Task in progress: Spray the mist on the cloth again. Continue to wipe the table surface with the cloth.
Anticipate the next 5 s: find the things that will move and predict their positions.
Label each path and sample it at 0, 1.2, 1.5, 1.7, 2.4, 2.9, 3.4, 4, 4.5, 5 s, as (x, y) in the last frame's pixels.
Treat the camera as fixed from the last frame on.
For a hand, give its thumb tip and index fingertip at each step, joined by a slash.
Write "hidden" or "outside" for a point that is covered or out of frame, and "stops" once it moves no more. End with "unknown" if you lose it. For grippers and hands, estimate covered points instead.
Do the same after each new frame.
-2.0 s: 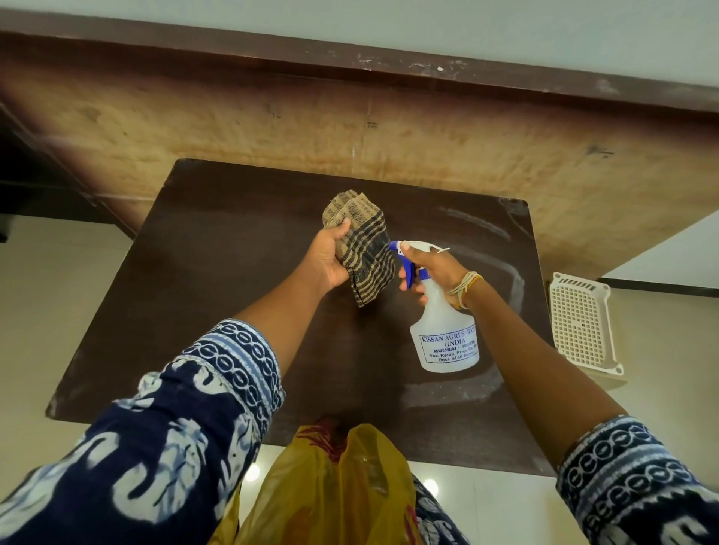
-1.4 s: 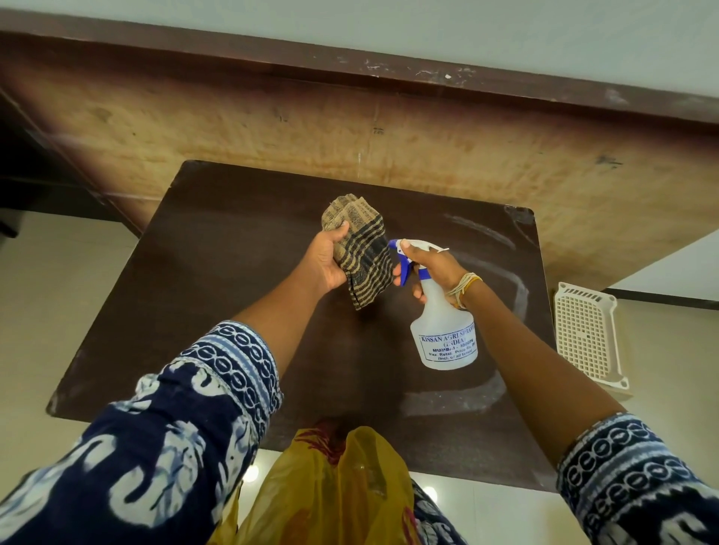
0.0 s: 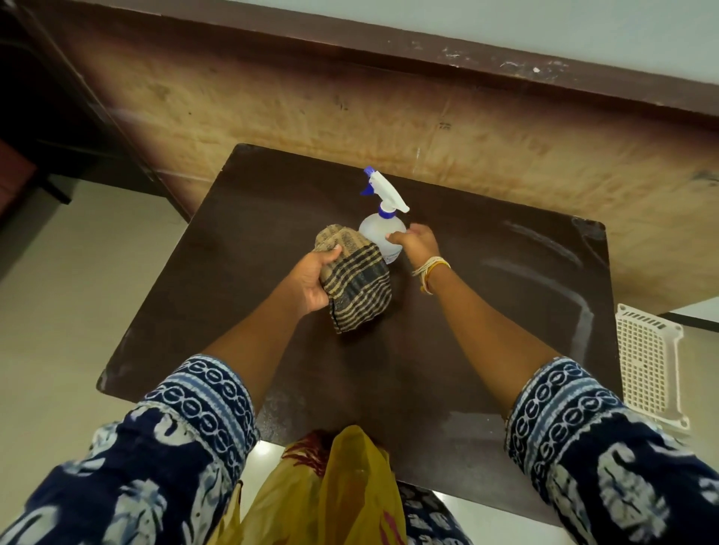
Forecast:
tan and black checked cloth: (355, 276) (589, 289) (537, 300) (532, 300) (500, 228) (553, 242) (499, 231) (513, 264) (599, 350) (493, 347)
left hand: (347, 254)/(354, 255) (491, 297)/(485, 299) (467, 284)/(465, 279) (460, 275)/(457, 256) (452, 260)/(446, 236) (451, 259)/(446, 236) (450, 258)/(446, 235) (449, 258)/(445, 236) (458, 292)/(449, 267) (431, 366)/(428, 336)
right hand: (386, 235)/(405, 229) (548, 298)/(562, 295) (508, 297)/(527, 278) (502, 295)/(515, 277) (473, 219)/(483, 203) (530, 235)/(541, 221) (482, 232)/(485, 213) (486, 265)/(498, 245) (576, 340)/(596, 326) (472, 365)/(473, 332)

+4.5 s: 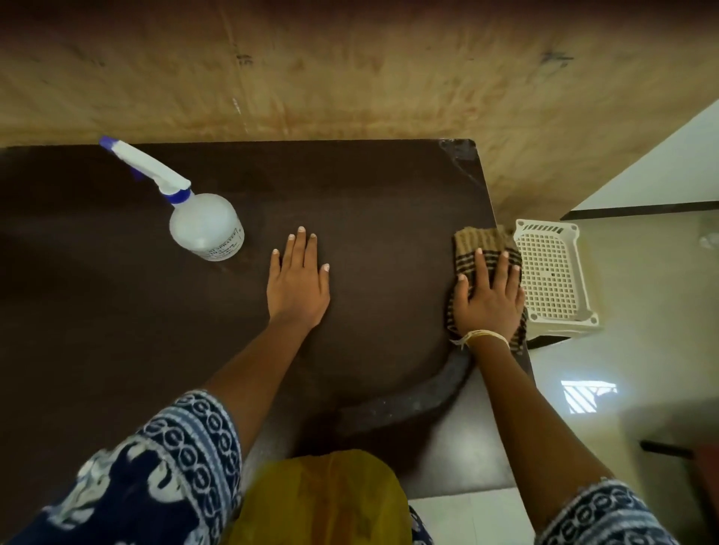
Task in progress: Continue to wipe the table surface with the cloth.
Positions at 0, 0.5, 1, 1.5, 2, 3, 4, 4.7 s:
tan and black checked cloth: (488, 283) (374, 318) (494, 362) (467, 399) (385, 423) (240, 401) (313, 242) (268, 177)
left hand: (321, 267)/(306, 238) (305, 365)/(295, 331) (315, 385)/(302, 348) (304, 416)/(292, 373) (245, 484)/(230, 437) (214, 481)/(194, 434) (247, 323)/(223, 291) (231, 301)/(211, 271)
right hand: (462, 279)/(481, 256) (354, 348)/(349, 308) (449, 361)/(470, 327) (438, 419)/(443, 373) (333, 442)/(352, 396) (225, 433)/(214, 394) (306, 258)/(302, 230) (240, 196)/(235, 178)

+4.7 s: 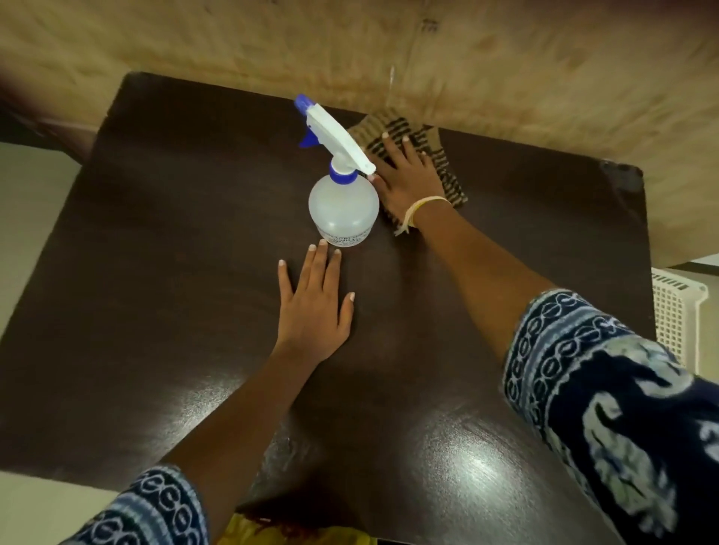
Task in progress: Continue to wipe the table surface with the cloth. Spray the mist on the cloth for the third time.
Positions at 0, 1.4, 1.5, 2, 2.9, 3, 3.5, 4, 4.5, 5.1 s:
tan and black checked cloth: (407, 163) (477, 432) (437, 442) (276, 428) (271, 287) (314, 290) (141, 415) outside (117, 461) (203, 243)
white spray bottle with blue trigger: (344, 198) (344, 198) (344, 198) (344, 198) (344, 198) (344, 198) (344, 198) (344, 198) (344, 198) (321, 180)
left hand: (348, 292)/(330, 253) (194, 435)/(186, 386) (175, 448)/(170, 397) (112, 489)/(99, 430) (109, 495)/(102, 432) (109, 500)/(104, 432) (68, 521)/(88, 459) (28, 513)/(56, 487) (80, 420)/(139, 420) (168, 201)/(201, 216)
right hand: (373, 178)/(368, 155) (430, 428)/(463, 399) (366, 421)/(402, 392) (254, 466)/(265, 420) (260, 317)/(268, 276) (291, 312)/(307, 274) (141, 470)/(126, 430) (99, 531)/(128, 477) (138, 435)/(117, 426) (269, 168)/(346, 129)

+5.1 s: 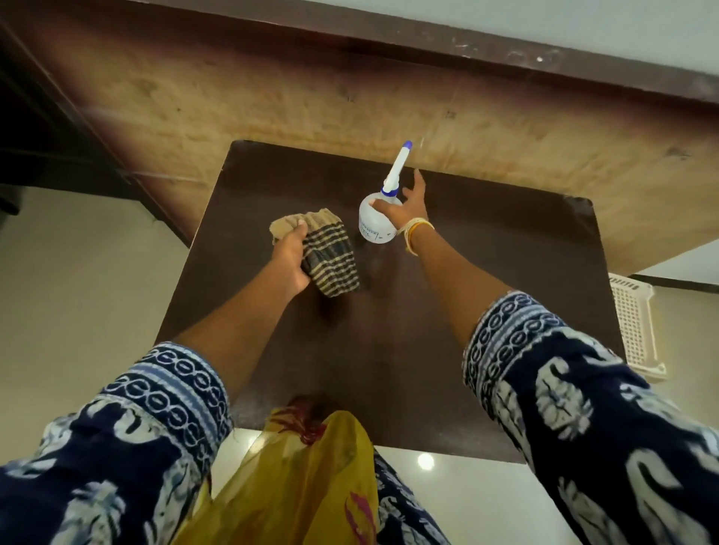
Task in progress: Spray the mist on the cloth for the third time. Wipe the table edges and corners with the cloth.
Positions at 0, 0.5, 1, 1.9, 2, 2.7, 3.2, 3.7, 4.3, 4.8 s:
tan and black checked cloth: (324, 249) (327, 243) (323, 268) (296, 282) (296, 282) (298, 281) (294, 299) (277, 372) (219, 499) (242, 461)
white spray bottle with blue trigger: (383, 210) (396, 269) (379, 357) (368, 379) (369, 376) (379, 296) (384, 290) stops
left hand: (309, 222)/(320, 233) (314, 224)/(328, 229) (309, 249)/(332, 253) (287, 261)/(305, 266) (287, 261)/(305, 265) (289, 259)/(304, 263) (288, 277)/(303, 282) (277, 355)/(288, 346) (222, 470)/(221, 450) (147, 416)/(157, 401)
right hand: (368, 201)/(409, 178) (376, 218)/(379, 216) (347, 280)/(335, 302) (324, 303)/(320, 314) (325, 301)/(322, 310) (361, 262)/(367, 257) (372, 306)/(400, 303) (288, 361)/(292, 350) (232, 490)/(231, 463) (238, 435)/(246, 426)

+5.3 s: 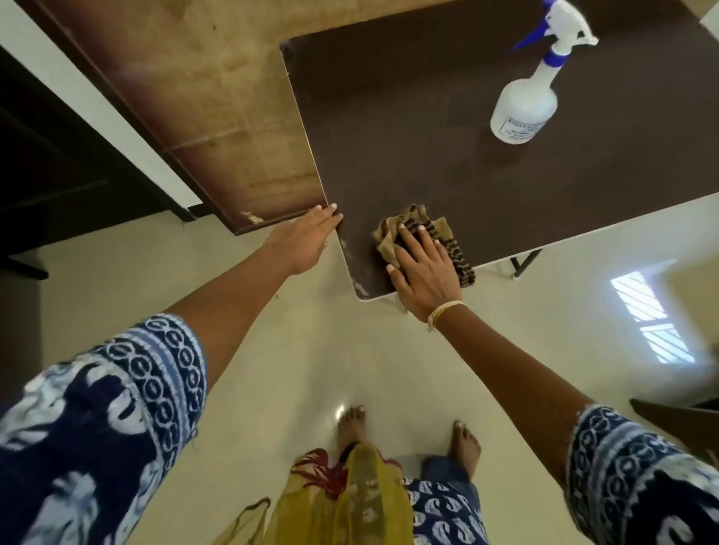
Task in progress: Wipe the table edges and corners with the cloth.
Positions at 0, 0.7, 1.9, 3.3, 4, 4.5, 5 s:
tan and black checked cloth: (421, 247) (380, 270) (424, 274) (432, 264) (533, 240) (544, 224) (552, 224)
left hand: (322, 238)/(338, 209) (299, 229)/(337, 195) (348, 257)/(352, 214) (358, 247)/(367, 223) (460, 233)/(474, 215) (461, 230)/(477, 212) (500, 225)/(516, 209)
right hand: (392, 266)/(391, 244) (370, 301)/(356, 284) (415, 301)/(396, 296) (418, 284)/(415, 270) (528, 253)/(530, 237) (543, 239)/(548, 223) (535, 240)/(540, 225)

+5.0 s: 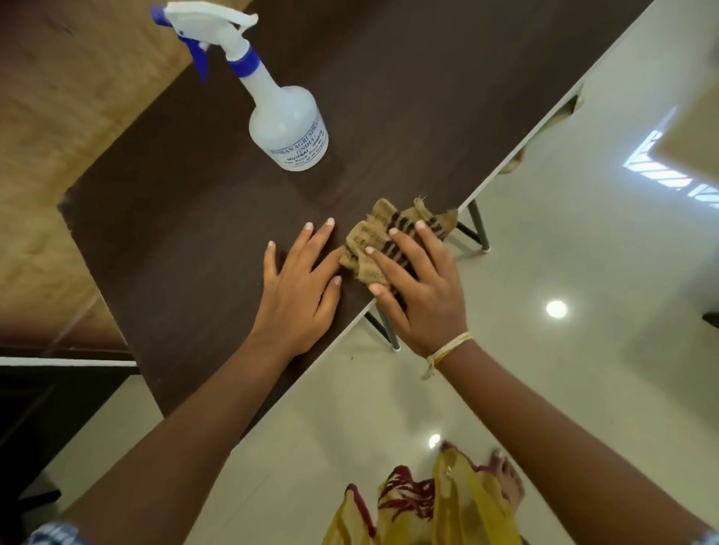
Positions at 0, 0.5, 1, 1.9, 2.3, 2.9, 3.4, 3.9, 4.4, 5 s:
tan and black checked cloth: (393, 239) (533, 94) (528, 99) (588, 29) outside outside outside outside outside outside
left hand: (333, 277)/(347, 242) (465, 142)/(473, 109) (483, 132)/(482, 106) (495, 131)/(499, 102) (559, 41)/(557, 19) outside outside outside outside outside
right hand: (380, 275)/(383, 246) (532, 100)/(527, 90) (517, 122)/(507, 114) (566, 58)/(581, 33) outside outside outside outside outside outside

